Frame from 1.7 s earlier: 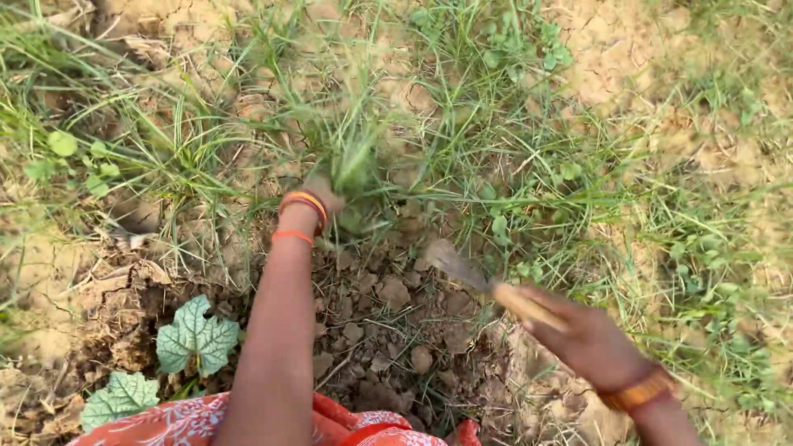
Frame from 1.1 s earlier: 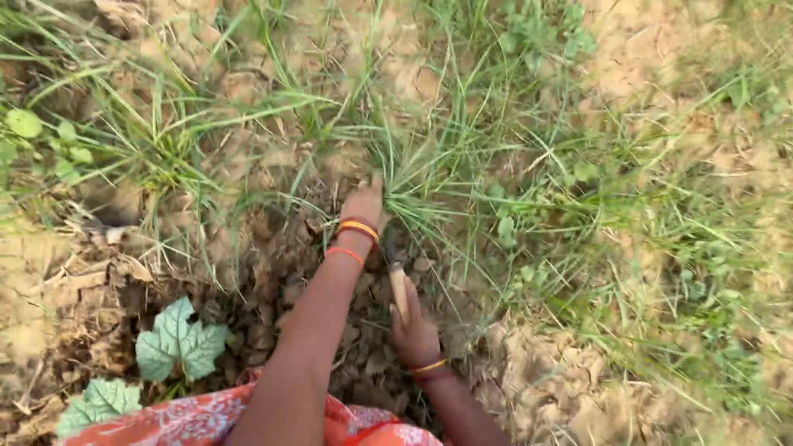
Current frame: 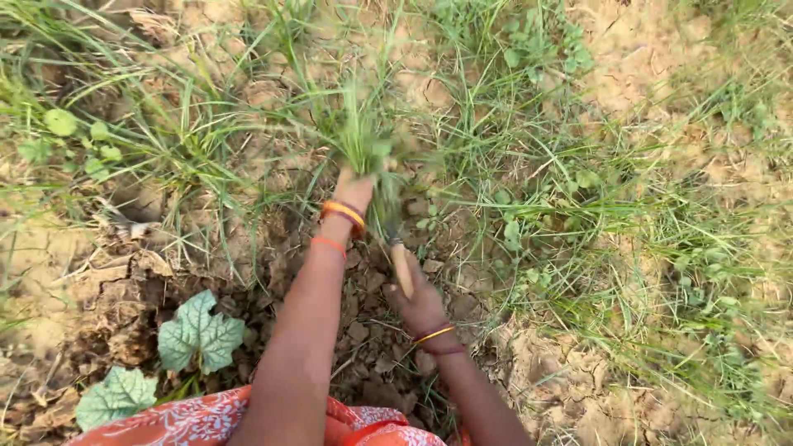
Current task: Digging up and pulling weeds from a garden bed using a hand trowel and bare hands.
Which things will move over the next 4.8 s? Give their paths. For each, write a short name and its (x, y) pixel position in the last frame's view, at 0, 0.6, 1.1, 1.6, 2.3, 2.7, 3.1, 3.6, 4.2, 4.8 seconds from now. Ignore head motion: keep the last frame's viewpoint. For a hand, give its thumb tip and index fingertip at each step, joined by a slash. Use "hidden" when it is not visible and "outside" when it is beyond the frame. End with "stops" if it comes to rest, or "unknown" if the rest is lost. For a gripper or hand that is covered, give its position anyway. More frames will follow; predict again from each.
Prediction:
hand trowel with wooden handle: (396, 247) (480, 251) (429, 247) (473, 240) (399, 223) (446, 219) (392, 227) (422, 228) (451, 240) (482, 248)
bunch of green grassy weeds: (363, 146) (408, 156) (415, 217) (314, 88) (414, 161) (407, 141) (396, 143) (399, 96) (453, 179) (425, 116)
left hand: (383, 168)/(385, 159) (389, 186)/(390, 166) (395, 205)/(399, 203) (354, 122)/(349, 117) (387, 159)/(391, 156) (384, 157)/(385, 144) (380, 159)/(377, 152) (390, 131)/(381, 137) (438, 213)/(420, 205) (448, 147)/(432, 147)
right hand: (393, 286)/(412, 248) (496, 290)/(494, 252) (434, 272)/(445, 245) (501, 279)/(502, 244) (396, 254)/(405, 227) (453, 252)/(451, 213) (391, 262)/(403, 232) (432, 271)/(437, 233) (455, 282)/(461, 256) (493, 285)/(500, 255)

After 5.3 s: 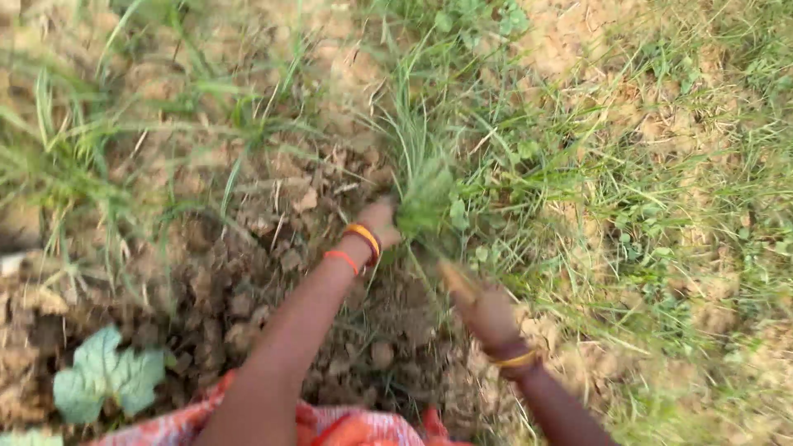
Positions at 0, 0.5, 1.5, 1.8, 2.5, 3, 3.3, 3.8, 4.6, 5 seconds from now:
hand trowel with wooden handle: (445, 266) (439, 280) (481, 335) (479, 335) (514, 361) (556, 374) (517, 368) (542, 365) (546, 327) (540, 327)
bunch of green grassy weeds: (421, 204) (434, 243) (411, 255) (451, 272) (423, 218) (472, 266) (501, 330) (480, 256) (497, 263) (474, 249)
left hand: (404, 230)/(397, 218) (397, 254)/(410, 233) (412, 293)/(399, 269) (428, 290)/(426, 263) (418, 250)/(401, 239) (450, 291)/(447, 273) (483, 329)/(496, 299) (465, 278)/(451, 265) (474, 261)/(488, 238) (452, 258)/(446, 245)
right hand: (466, 302)/(464, 278) (442, 308)/(456, 284) (498, 367)/(495, 337) (482, 370)/(489, 341) (524, 404)/(529, 366) (567, 440)/(568, 394) (511, 394)/(518, 369) (544, 396)/(553, 367) (537, 349)/(539, 318) (542, 361)/(553, 336)

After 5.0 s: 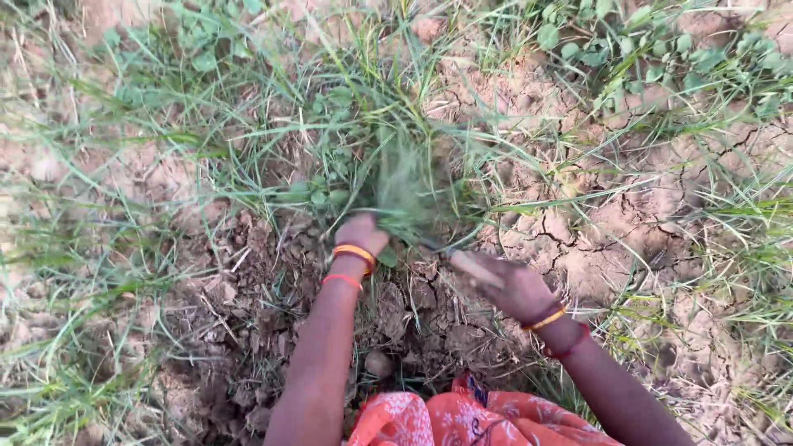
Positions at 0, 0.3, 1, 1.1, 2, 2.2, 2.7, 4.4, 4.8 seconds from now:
hand trowel with wooden handle: (454, 256) (493, 267) (441, 248) (443, 247) (405, 249) (415, 257) (433, 273) (428, 266) (367, 252)
bunch of green grassy weeds: (400, 208) (352, 197) (325, 196) (313, 192) (324, 200) (339, 210) (194, 219) (268, 219) (283, 218)
left hand: (381, 235)/(374, 226) (360, 233)/(364, 224) (348, 231)/(359, 218) (339, 221)/(341, 216) (341, 226)/(318, 213) (347, 241)/(306, 217) (243, 229)/(228, 232) (301, 243)/(288, 227) (317, 231)/(304, 236)
right hand: (476, 288)/(473, 254) (502, 301)/(489, 259) (466, 267)/(466, 249) (465, 270)/(463, 249) (420, 275)/(413, 246) (433, 282)/(427, 255) (467, 315)/(453, 270) (459, 309)/(448, 265) (386, 282)/(379, 250)

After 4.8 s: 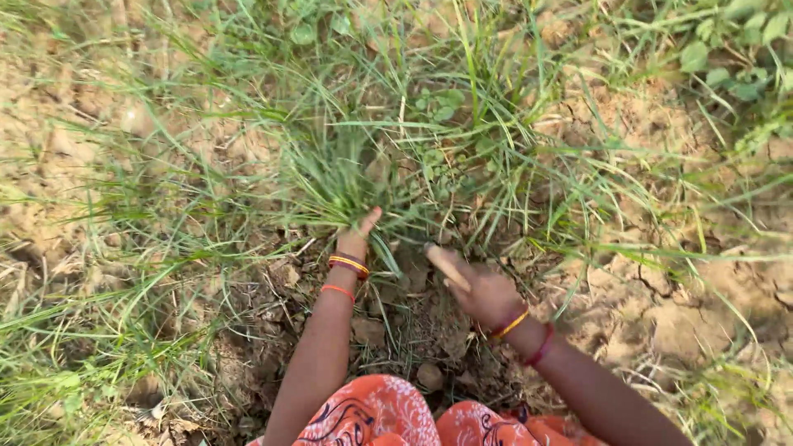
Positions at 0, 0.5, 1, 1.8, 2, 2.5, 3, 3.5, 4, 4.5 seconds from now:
hand trowel with wooden handle: (431, 250) (437, 246) (446, 254) (458, 250) (472, 262) (367, 285) (349, 269) (375, 238) (371, 240) (343, 229)
bunch of green grassy weeds: (341, 196) (323, 200) (365, 192) (209, 203) (209, 222) (363, 260) (308, 160) (331, 176) (362, 176) (325, 152)
left hand: (375, 215)/(357, 216) (342, 222)/(340, 211) (370, 226)/(348, 209) (191, 264)/(181, 245) (200, 280)/(193, 258) (319, 262)/(340, 243) (295, 198)/(306, 177) (327, 198)/(328, 181) (343, 196)/(335, 169) (332, 185)/(330, 170)
right hand: (446, 285)/(444, 250) (456, 282)/(457, 244) (468, 292)/(467, 251) (486, 283)/(476, 247) (514, 298)/(497, 249) (381, 309)/(367, 279) (371, 298)/(370, 264) (385, 261)/(392, 235) (382, 279)/(393, 244) (369, 268)/(371, 246)

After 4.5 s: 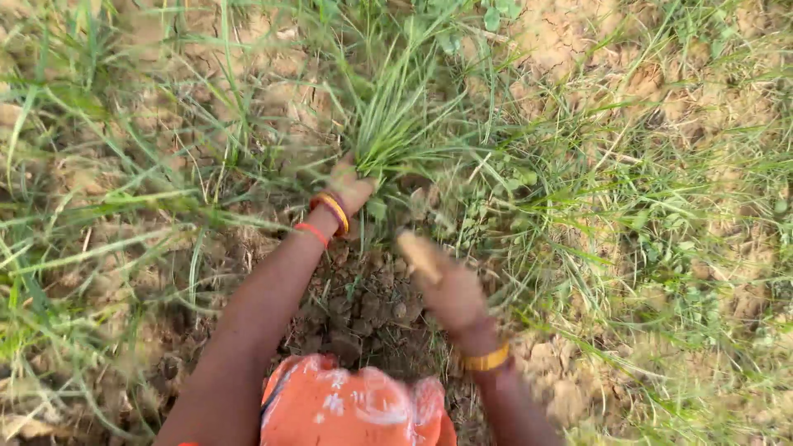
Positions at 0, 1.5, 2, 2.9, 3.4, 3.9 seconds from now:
hand trowel with wooden handle: (405, 239) (459, 218) (544, 264) (467, 206) (571, 248) (449, 218)
bunch of green grassy weeds: (384, 142) (469, 178) (368, 83) (477, 139) (242, 73) (457, 152)
left hand: (377, 179)/(375, 161) (423, 181)/(436, 165) (381, 125)/(372, 123) (442, 156)/(436, 141) (302, 107)/(293, 100) (415, 165)/(416, 145)
right hand: (425, 289)/(429, 267) (461, 251)/(471, 224) (562, 317)/(573, 277) (465, 242)/(485, 219) (586, 306)/(601, 267) (450, 260)/(464, 235)

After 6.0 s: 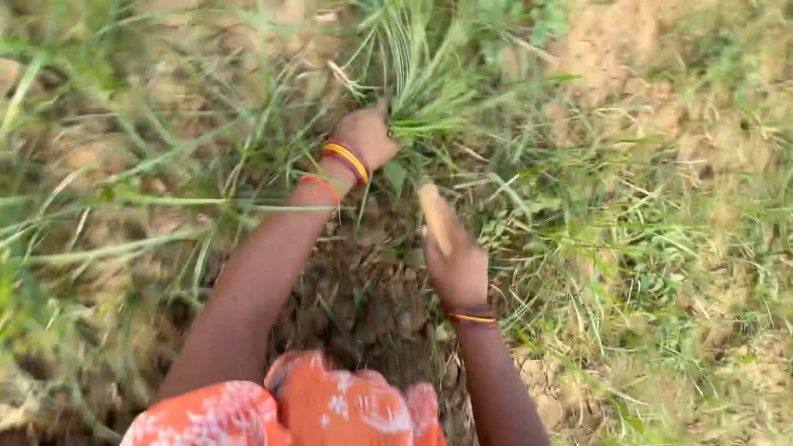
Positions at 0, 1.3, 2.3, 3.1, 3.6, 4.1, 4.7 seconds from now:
hand trowel with wooden handle: (425, 188) (468, 249) (462, 259) outside outside outside outside
bunch of green grassy weeds: (419, 111) (360, 162) (455, 224) (661, 420) outside outside outside
left hand: (406, 141)/(398, 118) (373, 203)/(354, 173) (402, 229)/(411, 219) (610, 445)/(583, 431) outside (563, 341)/(543, 346) (520, 353)/(532, 336)
right hand: (425, 244)/(443, 217) (467, 287)/(480, 257) (454, 296)/(457, 262) outside outside outside outside

